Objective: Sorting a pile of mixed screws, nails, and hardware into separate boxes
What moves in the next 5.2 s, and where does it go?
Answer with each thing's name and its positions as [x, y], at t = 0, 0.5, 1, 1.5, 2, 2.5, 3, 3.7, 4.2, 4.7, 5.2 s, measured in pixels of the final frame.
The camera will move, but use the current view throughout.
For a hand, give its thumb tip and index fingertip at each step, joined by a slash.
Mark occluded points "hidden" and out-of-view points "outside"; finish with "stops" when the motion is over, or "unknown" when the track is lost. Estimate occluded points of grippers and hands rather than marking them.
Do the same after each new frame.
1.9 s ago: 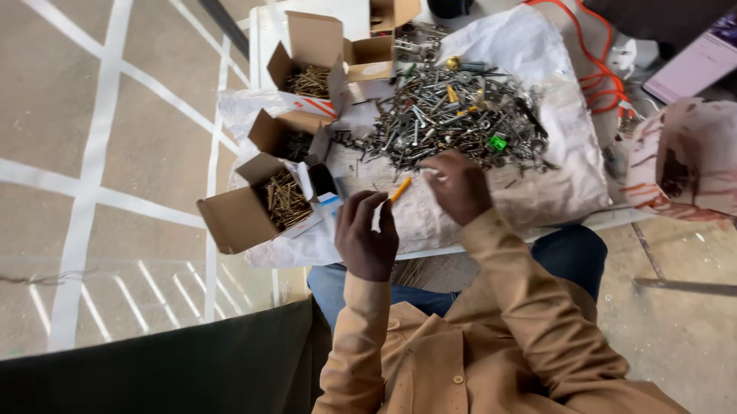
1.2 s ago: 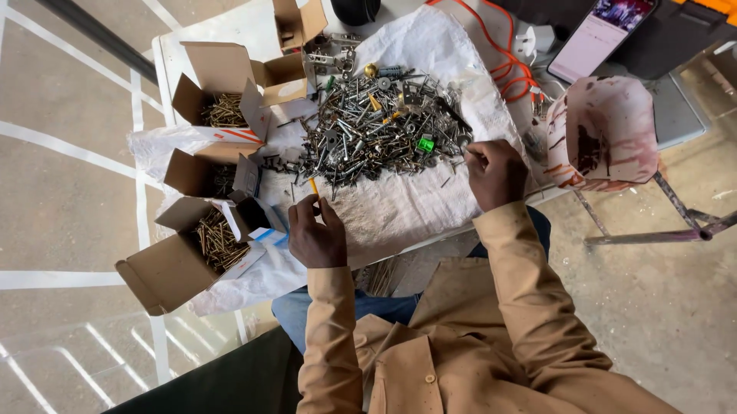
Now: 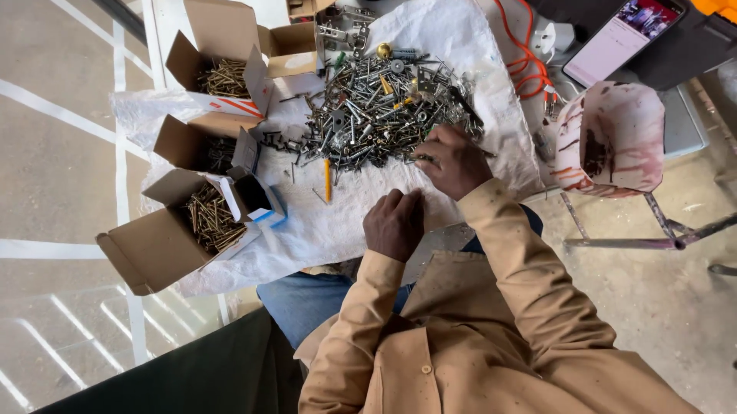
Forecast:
left hand: [421, 200]/[419, 195] [417, 212]/[410, 209] [414, 214]/[414, 209] [413, 219]/[408, 218] [367, 207]/[369, 202] [360, 187]/[356, 172] [345, 184]/[351, 175] [317, 195]/[326, 177] [320, 196]/[328, 178] [309, 200]/[306, 175] [309, 201]/[303, 175]
right hand: [419, 161]/[418, 153] [379, 169]/[376, 164] [408, 144]/[403, 140] [361, 154]/[351, 131] [394, 167]/[382, 163] [403, 157]/[397, 144] [408, 160]/[397, 156] [374, 176]/[371, 171] [376, 185]/[369, 168] [381, 180]/[368, 179] [385, 190]/[390, 185]

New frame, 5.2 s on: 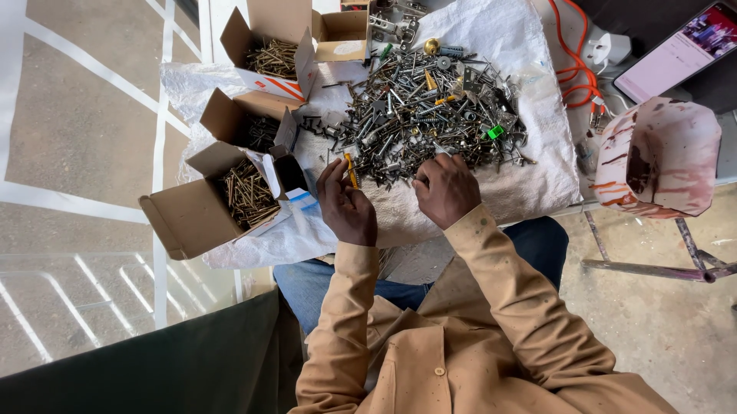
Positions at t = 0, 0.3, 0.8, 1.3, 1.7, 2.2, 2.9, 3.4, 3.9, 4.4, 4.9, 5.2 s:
bunch of thin steel nails: hidden hidden hidden hidden hidden [436, 185] [406, 181] [415, 183] [411, 190] [407, 192] [402, 192] [412, 190]
left hand: [346, 188]/[345, 162] [349, 189]/[347, 163] [357, 190]/[358, 167] [363, 188]/[364, 165] [367, 178]/[362, 166] [433, 186]/[435, 193] [401, 185]/[401, 171] [414, 186]/[411, 180] [410, 187]/[405, 185] [407, 193]/[401, 192] [404, 190]/[403, 187] [406, 191]/[403, 197]
right hand: [419, 186]/[425, 182] [422, 175]/[426, 172] [604, 156]/[608, 151] [628, 158]/[636, 146] [483, 167]/[487, 160] [440, 189]/[438, 184] [497, 141]/[495, 137] [428, 184]/[424, 181] [457, 168]/[463, 157] [448, 164]/[456, 164] [436, 179]/[435, 177] [427, 192]/[426, 189]

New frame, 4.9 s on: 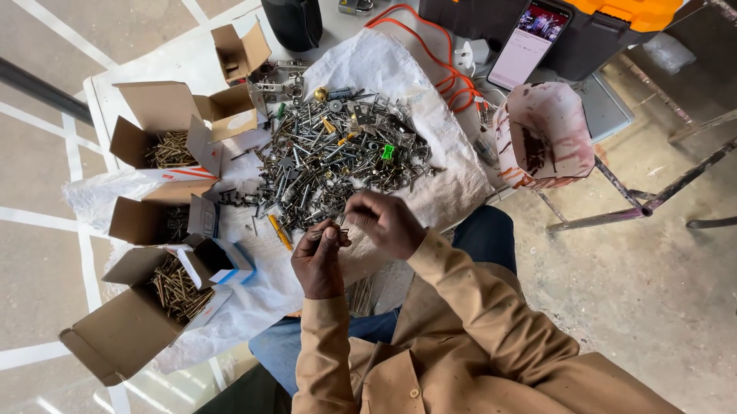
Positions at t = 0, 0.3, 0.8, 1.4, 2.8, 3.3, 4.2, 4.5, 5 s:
green plastic clip: [388, 152] [388, 152] [388, 152] [388, 152] [383, 187] hidden hidden hidden hidden
left hand: [331, 230]/[330, 227] [334, 230]/[333, 236] [350, 233]/[345, 228] [346, 229]/[345, 225] [353, 229]/[349, 226] stops
right hand: [348, 215]/[347, 213] [339, 231]/[338, 228] [400, 209]/[399, 216] [527, 131]/[540, 144] [385, 202]/[378, 197] [368, 176]/[370, 164] [379, 172]/[380, 166] [388, 160]/[387, 157] [349, 172]/[342, 172]

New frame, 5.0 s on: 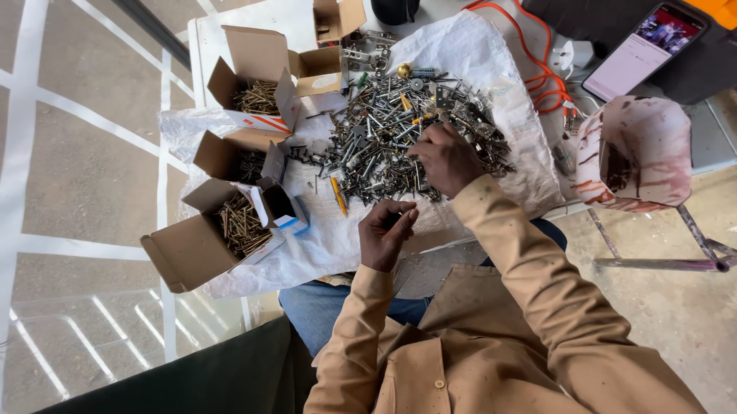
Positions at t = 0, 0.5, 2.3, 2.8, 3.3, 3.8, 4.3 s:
bunch of thin steel nails: [407, 213] [401, 209] hidden hidden hidden [394, 227] [384, 212]
thin silver nail: hidden hidden hidden [419, 122] [436, 155] [400, 217] [392, 221]
left hand: [417, 212]/[413, 206] [412, 207]/[408, 202] [397, 291]/[405, 290] unknown
right hand: [421, 154]/[414, 153] [416, 147]/[414, 144] [417, 139]/[421, 151] [420, 130]/[425, 140] [436, 147]/[437, 154] [405, 224]/[404, 232] [396, 228]/[399, 247]

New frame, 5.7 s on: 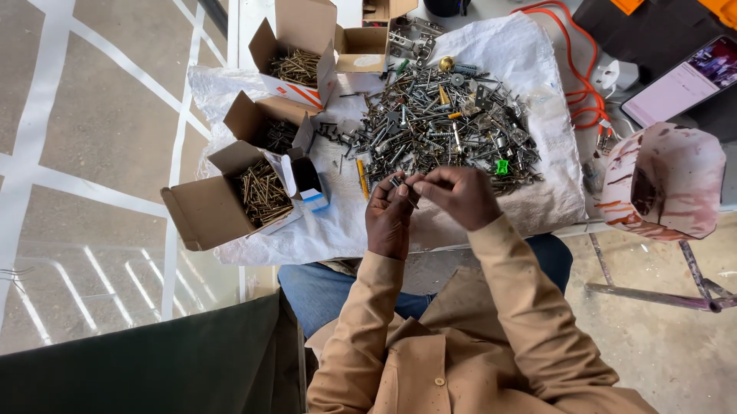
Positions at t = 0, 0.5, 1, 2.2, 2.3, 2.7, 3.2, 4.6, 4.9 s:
thin silver nail: hidden hidden hidden hidden hidden [438, 185] [435, 169] hidden hidden
right hand: [415, 186]/[422, 182] [445, 150]/[451, 147] [454, 150]/[455, 148] [451, 169]/[451, 165] [459, 167]/[460, 163] [439, 179]/[445, 173] [434, 171]/[436, 166] [405, 191]/[404, 195] [452, 161]/[449, 157]

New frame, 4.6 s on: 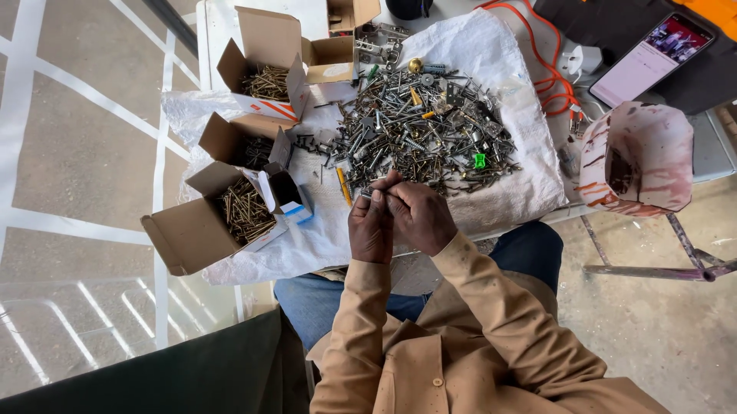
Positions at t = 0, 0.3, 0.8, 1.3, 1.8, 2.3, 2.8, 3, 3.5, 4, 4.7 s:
left hand: [380, 192]/[384, 179] [368, 192]/[373, 181] [375, 188]/[380, 178] [388, 191]/[393, 184] [374, 189]/[380, 182] [376, 190]/[381, 182] [375, 189]/[380, 181] [375, 189]/[381, 182] [378, 184]/[383, 178] [375, 184]/[380, 177] [384, 196]/[384, 194]
right hand: [381, 195]/[382, 199] [426, 160]/[424, 156] [431, 170]/[431, 168] [389, 171]/[385, 167] [428, 163]/[428, 156] [432, 166]/[433, 158] [431, 169]/[438, 166] [427, 166]/[435, 167] [401, 188]/[402, 186] [401, 182]/[402, 180] [375, 183]/[368, 178]

